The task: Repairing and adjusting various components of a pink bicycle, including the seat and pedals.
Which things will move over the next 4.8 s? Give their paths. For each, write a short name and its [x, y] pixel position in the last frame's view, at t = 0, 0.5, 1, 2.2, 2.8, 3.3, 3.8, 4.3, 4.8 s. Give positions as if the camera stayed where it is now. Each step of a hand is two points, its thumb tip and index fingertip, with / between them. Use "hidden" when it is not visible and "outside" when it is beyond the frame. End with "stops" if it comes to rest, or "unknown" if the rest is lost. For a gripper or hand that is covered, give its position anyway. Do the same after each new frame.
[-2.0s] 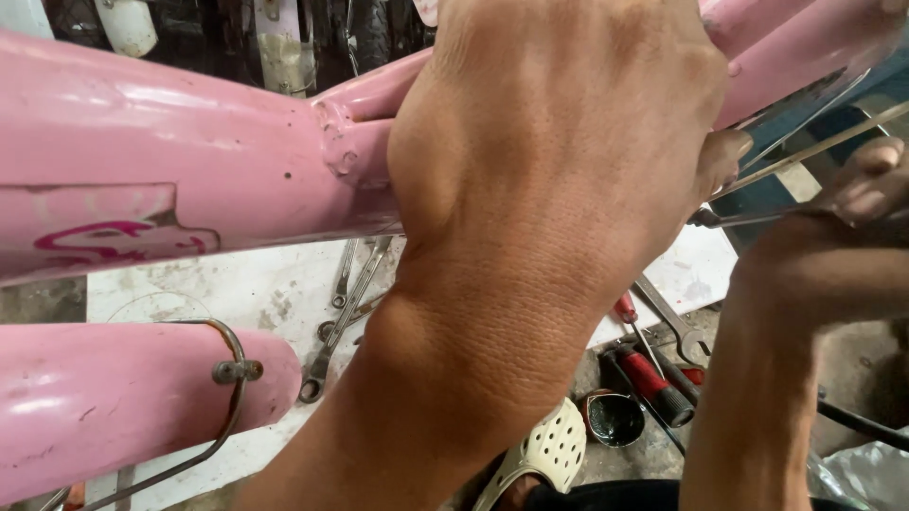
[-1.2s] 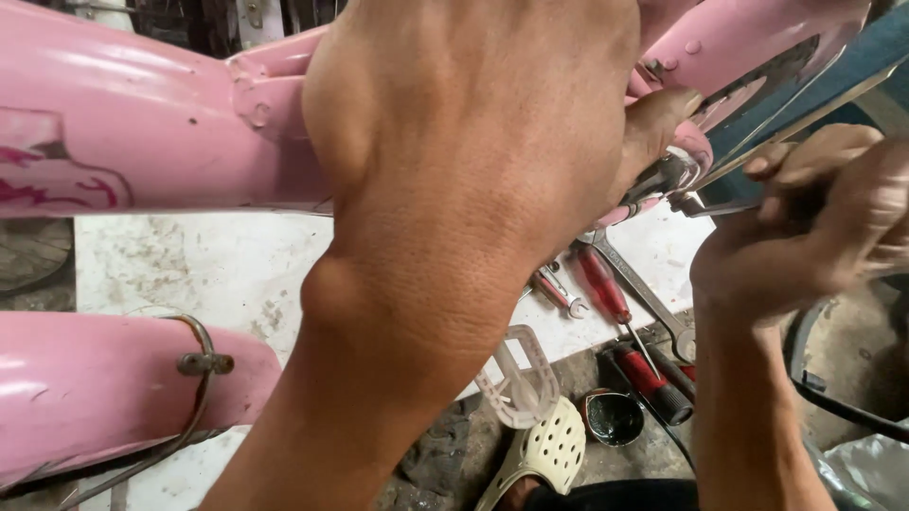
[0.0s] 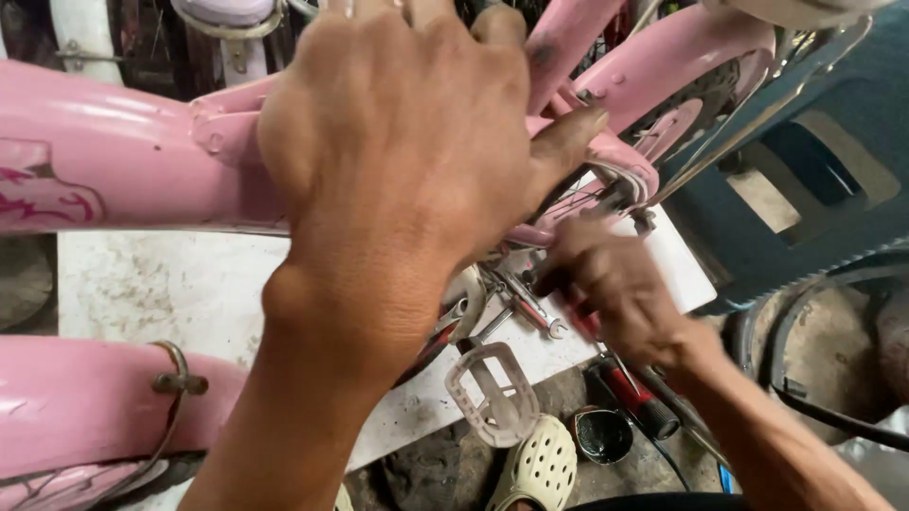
dark offset ring wrench: [585, 230] [580, 271] [576, 279] hidden [577, 282] stops
small metal axle nut: [642, 219] [644, 212] [644, 212] hidden [658, 211] [639, 210] [641, 202] [644, 195] [688, 190]
left hand: [608, 117]/[482, 29] [611, 100]/[500, 26] [609, 103]/[487, 34] [557, 79]/[459, 86] [623, 103]/[503, 54] [608, 105]/[456, 44] [582, 97]/[456, 45] [618, 101]/[475, 4] [626, 40]/outside
right hand: [619, 237]/[575, 253] [604, 277]/[586, 295] [642, 241]/[646, 239] [654, 220]/[641, 205] [675, 213]/[665, 189] [683, 197]/[666, 194] [663, 197]/[654, 195] [668, 204]/[655, 195] [660, 209]/[659, 204]

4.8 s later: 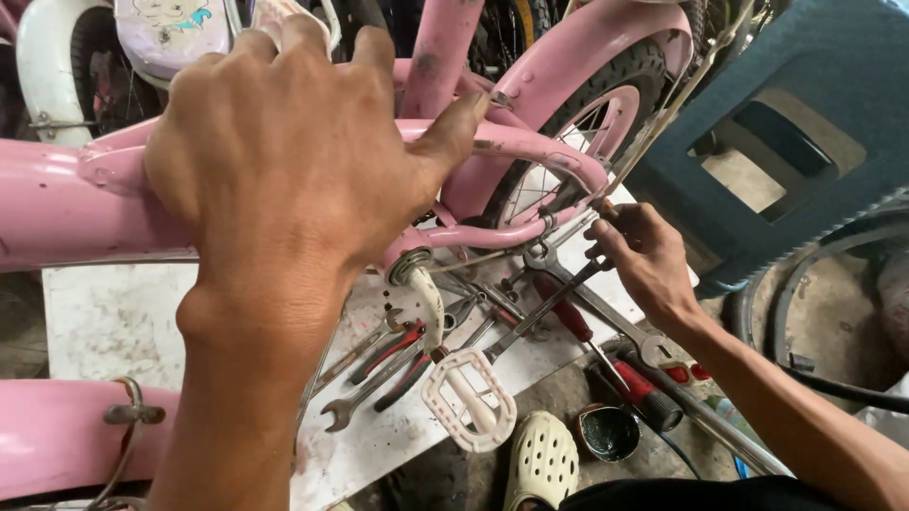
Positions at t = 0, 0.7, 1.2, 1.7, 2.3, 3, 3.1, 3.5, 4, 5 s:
dark offset ring wrench: [543, 309] [543, 309] [543, 309] [543, 309] [543, 309] [547, 308] [547, 307] [637, 250] [714, 177] [660, 154]
small metal axle nut: [605, 207] [605, 212] [610, 211] [605, 211] [605, 209] [589, 209] [589, 209] [589, 209] [589, 209] [571, 215]
left hand: [479, 103]/[361, 87] [477, 119]/[352, 94] [485, 121]/[367, 77] [492, 110]/[369, 86] [502, 108]/[371, 84] [490, 103]/[352, 84] [486, 98]/[354, 79] [481, 94]/[345, 82] [467, 95]/[343, 72] [469, 115]/[350, 109]
right hand: [600, 225]/[601, 218] [639, 200]/[602, 219] [648, 190]/[616, 216] [624, 203]/[600, 227] [612, 205]/[594, 231] [557, 320]/[534, 296] [552, 326]/[531, 302] [635, 263]/[627, 255] [743, 154]/[710, 163] [637, 148]/[646, 159]

